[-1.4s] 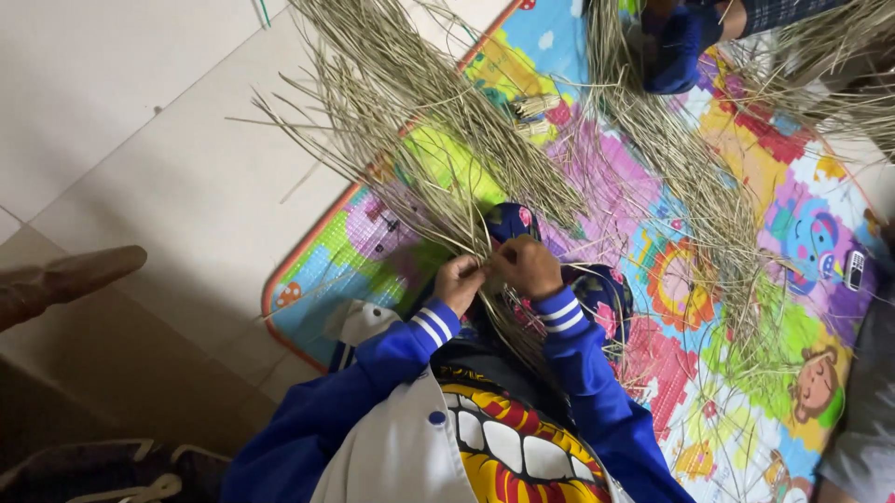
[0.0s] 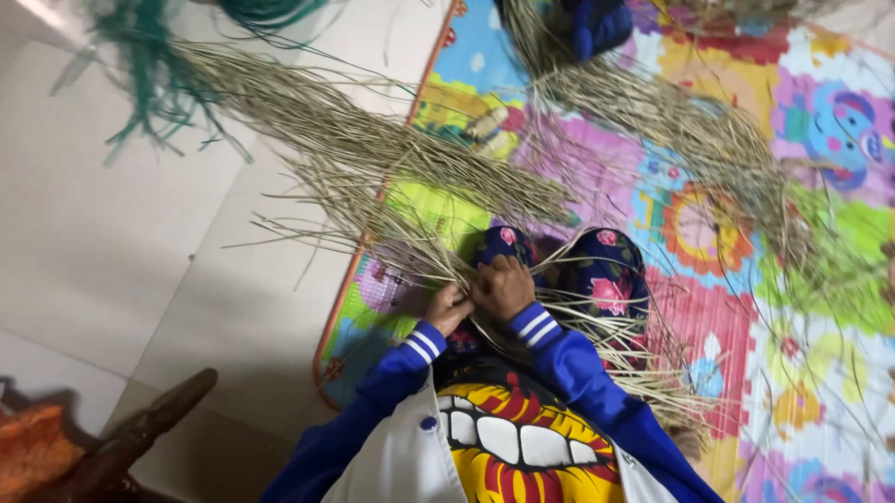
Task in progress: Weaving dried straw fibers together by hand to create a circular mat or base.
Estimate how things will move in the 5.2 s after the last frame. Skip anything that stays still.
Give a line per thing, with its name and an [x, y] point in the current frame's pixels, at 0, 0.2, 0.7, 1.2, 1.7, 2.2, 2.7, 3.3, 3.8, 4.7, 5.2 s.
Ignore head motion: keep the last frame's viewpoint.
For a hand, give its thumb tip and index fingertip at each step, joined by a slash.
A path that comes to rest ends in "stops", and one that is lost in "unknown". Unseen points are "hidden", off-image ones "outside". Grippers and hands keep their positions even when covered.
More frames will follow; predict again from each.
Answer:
partly woven straw piece with long loose fibers: [475, 289] [466, 283] [471, 292] [468, 266] [458, 261] [455, 267] [457, 273] [460, 266] stops
left hand: [474, 304]/[476, 287] [464, 299]/[467, 285] [454, 289]/[453, 290] [462, 314]/[465, 315] [441, 267]/[433, 270] [436, 277]/[429, 280] [445, 285]/[443, 288] [449, 281]/[449, 282] [441, 282]/[440, 282] [445, 289]/[446, 287] [453, 285]/[453, 282]
right hand: [474, 281]/[486, 286] [460, 284]/[471, 287] [374, 387]/[364, 363] [459, 306]/[454, 268] [454, 305]/[456, 276] [453, 261]/[449, 258] [453, 266]/[457, 263] [454, 269]/[450, 264] [439, 272]/[440, 267] [442, 278]/[445, 275] [447, 268]/[448, 262]

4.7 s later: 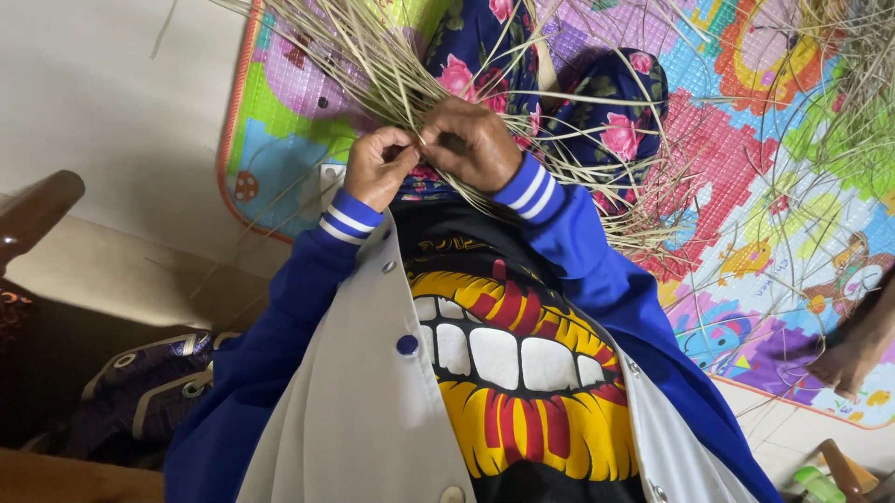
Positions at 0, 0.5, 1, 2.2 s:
left hand: [416, 153]/[418, 150] [427, 148]/[428, 144] [433, 149]/[434, 143] [436, 158]/[437, 150]
right hand: [420, 148]/[424, 145] [440, 157]/[444, 151] [441, 161]/[447, 152] [456, 157]/[454, 149]

